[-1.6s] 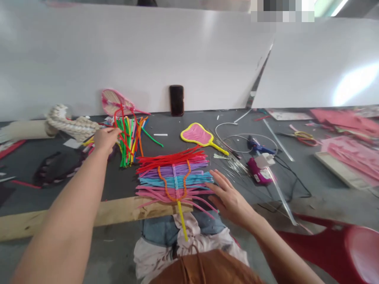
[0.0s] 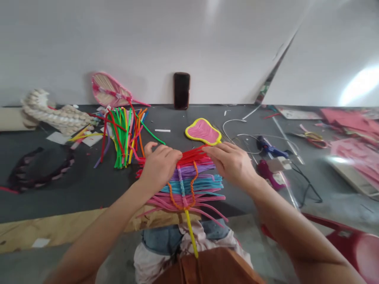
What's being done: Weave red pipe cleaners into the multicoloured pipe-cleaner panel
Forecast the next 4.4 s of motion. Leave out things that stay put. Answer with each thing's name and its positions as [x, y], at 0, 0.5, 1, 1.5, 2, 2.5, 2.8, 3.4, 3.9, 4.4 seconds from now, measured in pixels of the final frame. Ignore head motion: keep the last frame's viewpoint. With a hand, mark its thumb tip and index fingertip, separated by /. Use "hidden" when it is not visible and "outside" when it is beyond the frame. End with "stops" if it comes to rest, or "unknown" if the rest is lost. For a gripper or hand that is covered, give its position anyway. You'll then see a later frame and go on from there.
multicoloured pipe-cleaner panel: [181, 180] [183, 185] [183, 188] [176, 185] [183, 185] stops
red pipe cleaner: [192, 155] [211, 161] [213, 162] [220, 160] [219, 162] [217, 162] [215, 164] [214, 164] stops
left hand: [177, 155]/[180, 158] [176, 162]/[176, 165] [174, 164]/[176, 169] [174, 164]/[174, 165] [174, 164]/[174, 170] [171, 166]/[173, 171] [171, 165]/[173, 171] [173, 164]/[176, 171] [173, 164]/[174, 172] [170, 164]/[173, 170]
right hand: [209, 154]/[201, 151] [194, 161]/[190, 161] [193, 163]/[191, 166] [187, 163]/[186, 163] [188, 164]/[186, 165] [189, 165]/[188, 168] [192, 163]/[191, 166] [189, 164]/[189, 167] [185, 165]/[186, 168] [180, 178]/[180, 178]

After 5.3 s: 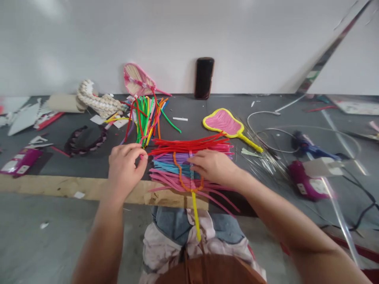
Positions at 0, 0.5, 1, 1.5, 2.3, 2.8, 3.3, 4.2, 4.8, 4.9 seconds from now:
red pipe cleaner: [198, 153] [197, 152] [201, 149] [196, 148] [189, 149] [191, 148] [196, 146] [194, 148] stops
left hand: [143, 154]/[145, 156] [172, 170]/[173, 167] [190, 174]/[188, 165] [179, 161]/[182, 157] [158, 152]/[159, 154] [173, 150]/[173, 147] [186, 152]/[188, 147] [187, 148]/[189, 149] stops
right hand: [193, 164]/[191, 162] [221, 155]/[220, 154] [229, 151]/[229, 152] [209, 145]/[208, 136] [208, 149]/[206, 144] [203, 152]/[201, 147] [203, 146]/[202, 145] [203, 150]/[200, 146] [199, 150]/[198, 144] [199, 149]/[197, 146]

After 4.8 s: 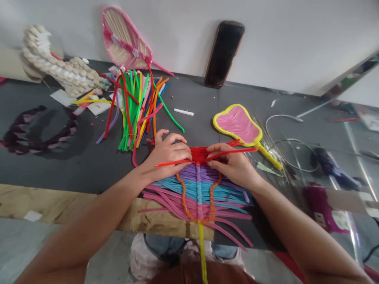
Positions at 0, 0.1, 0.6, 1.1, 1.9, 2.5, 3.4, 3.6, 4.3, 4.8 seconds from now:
red pipe cleaner: [201, 159] [201, 159] [200, 159] [197, 157] [197, 156] [199, 153] [201, 151] [201, 151] [197, 154] [195, 154]
left hand: [192, 160]/[191, 161] [193, 160]/[192, 160] [192, 158]/[193, 159] [191, 156]/[191, 160] [191, 156]/[190, 158] [193, 154]/[195, 156] [199, 153]/[197, 157] [198, 153]/[196, 158] [190, 156]/[191, 156] [188, 155]/[188, 156]
right hand: [209, 162]/[206, 153] [208, 161]/[206, 156] [205, 156]/[205, 159] [204, 158]/[203, 158] [204, 157]/[202, 158] [204, 157]/[203, 158] [204, 157]/[201, 157] [210, 160]/[199, 157] [215, 160]/[206, 158] [207, 165]/[199, 163]

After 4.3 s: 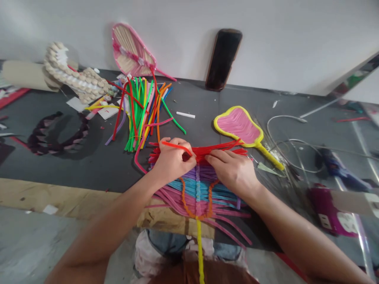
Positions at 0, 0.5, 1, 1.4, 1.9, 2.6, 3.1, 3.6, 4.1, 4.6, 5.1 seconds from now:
left hand: [191, 156]/[192, 157] [189, 155]/[189, 157] [177, 146]/[173, 148] [157, 134]/[161, 132] [201, 190]/[195, 159] [204, 197]/[198, 161] [201, 195]/[196, 160] [200, 187]/[188, 154] [205, 181]/[194, 151] [203, 184]/[195, 153] [145, 134]/[145, 124]
right hand: [214, 160]/[206, 158] [207, 165]/[200, 163] [210, 166]/[199, 162] [207, 168]/[196, 163] [207, 167]/[200, 162] [210, 165]/[202, 159] [191, 186]/[197, 153] [192, 182]/[196, 153] [194, 182]/[196, 154] [195, 181]/[196, 154] [209, 171]/[203, 149]

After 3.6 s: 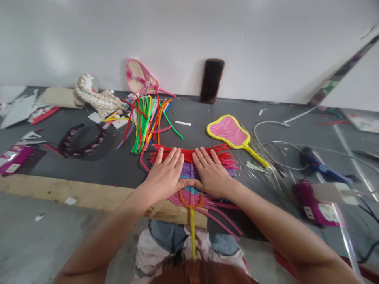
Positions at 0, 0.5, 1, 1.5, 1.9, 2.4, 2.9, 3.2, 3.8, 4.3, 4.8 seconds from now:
multicoloured pipe-cleaner panel: [192, 177] [191, 177] [192, 179] [192, 181] [192, 181] [192, 181] [193, 181] [195, 176] [192, 181] [195, 181] [199, 181]
red pipe cleaner: [140, 120] [140, 120] [140, 120] [136, 122] [134, 124] outside [209, 169] [249, 164] [233, 161] [233, 163] [219, 174]
left hand: [194, 182]/[185, 155] [199, 178]/[190, 152] [198, 181]/[191, 154] [149, 138]/[150, 130] [141, 134]/[139, 137] [84, 110]/[115, 111] [200, 167]/[199, 162] [189, 162]/[189, 162] stops
right hand: [188, 179]/[192, 154] [190, 179]/[192, 155] [191, 179]/[192, 155] [200, 166]/[197, 150] [250, 194]/[240, 176] [248, 206]/[238, 194] [213, 173]/[202, 165] [214, 160]/[211, 162] [209, 162]/[209, 164] [204, 164]/[205, 167] [201, 164]/[203, 168]

